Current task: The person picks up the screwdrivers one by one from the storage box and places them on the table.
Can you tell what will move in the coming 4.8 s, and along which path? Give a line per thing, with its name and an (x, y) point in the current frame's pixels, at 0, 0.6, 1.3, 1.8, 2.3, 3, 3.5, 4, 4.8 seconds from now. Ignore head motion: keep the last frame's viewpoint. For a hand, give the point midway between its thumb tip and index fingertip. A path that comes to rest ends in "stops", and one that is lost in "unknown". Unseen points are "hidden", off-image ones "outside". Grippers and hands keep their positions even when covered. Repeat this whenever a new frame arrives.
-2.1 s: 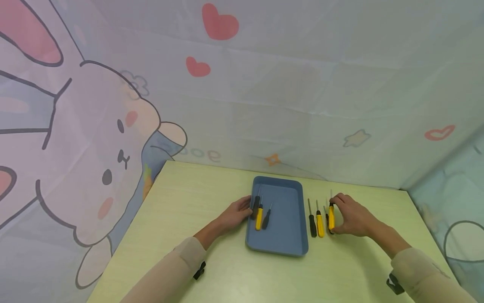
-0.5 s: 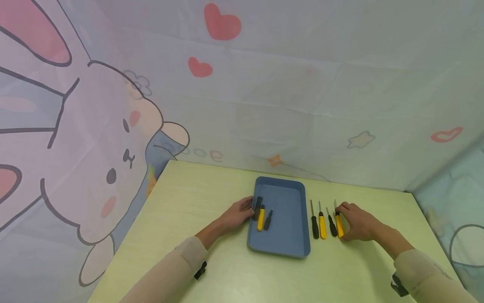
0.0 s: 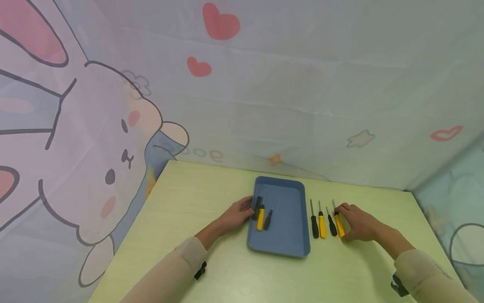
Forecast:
right hand: (330, 221) (325, 216) (320, 212) (312, 206) (304, 202) stops

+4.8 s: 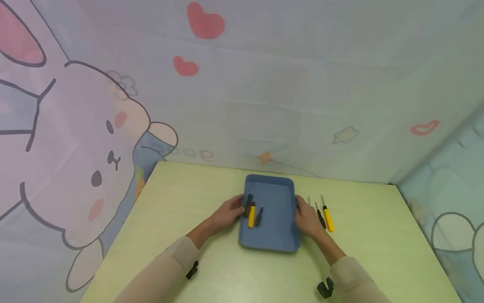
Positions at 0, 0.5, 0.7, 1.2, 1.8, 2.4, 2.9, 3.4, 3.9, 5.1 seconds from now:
blue plastic storage tray: (270, 214) (269, 213) (269, 213) (265, 214) (255, 212) stops
long black-handled screwdriver: (249, 204) (249, 204) (249, 204) (244, 204) (235, 203) stops
yellow-handled screwdriver: (252, 215) (252, 215) (252, 215) (248, 215) (238, 214) stops
left hand: (243, 198) (242, 198) (242, 198) (239, 197) (230, 196) (229, 197) (229, 197) (233, 190) (237, 191) (235, 195)
right hand: (291, 198) (292, 198) (291, 198) (288, 198) (278, 196) stops

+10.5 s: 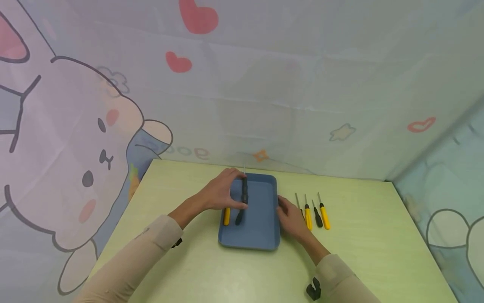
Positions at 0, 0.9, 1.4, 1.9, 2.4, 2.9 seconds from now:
long black-handled screwdriver: (245, 189) (239, 186) (235, 187) (228, 189) (221, 189) hidden
left hand: (245, 189) (239, 187) (235, 189) (230, 190) (223, 190) unknown

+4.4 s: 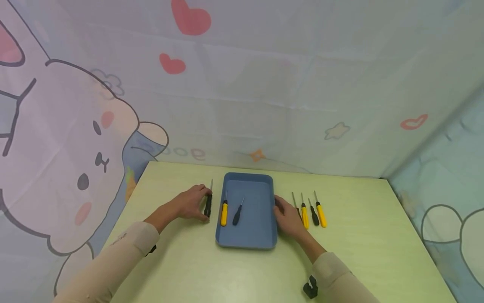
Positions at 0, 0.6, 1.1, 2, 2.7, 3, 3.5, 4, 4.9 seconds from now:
left hand: (211, 204) (211, 205) (212, 206) (214, 196) (219, 194) (220, 195) (225, 199) (228, 204) (227, 210)

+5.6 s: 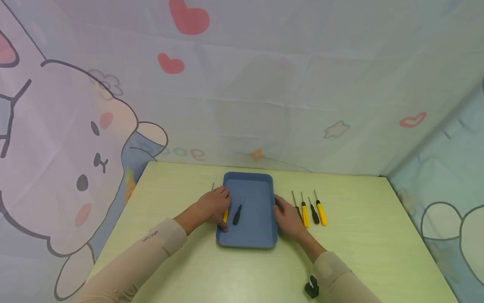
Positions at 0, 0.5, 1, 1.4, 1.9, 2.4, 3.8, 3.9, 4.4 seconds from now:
yellow-handled screwdriver: (225, 214) (226, 213) (226, 212) (228, 209) (230, 203) (230, 201) (220, 193) (218, 193) (213, 194)
left hand: (227, 211) (227, 212) (228, 210) (230, 208) (232, 202) (233, 201) (223, 193) (222, 193) (217, 193)

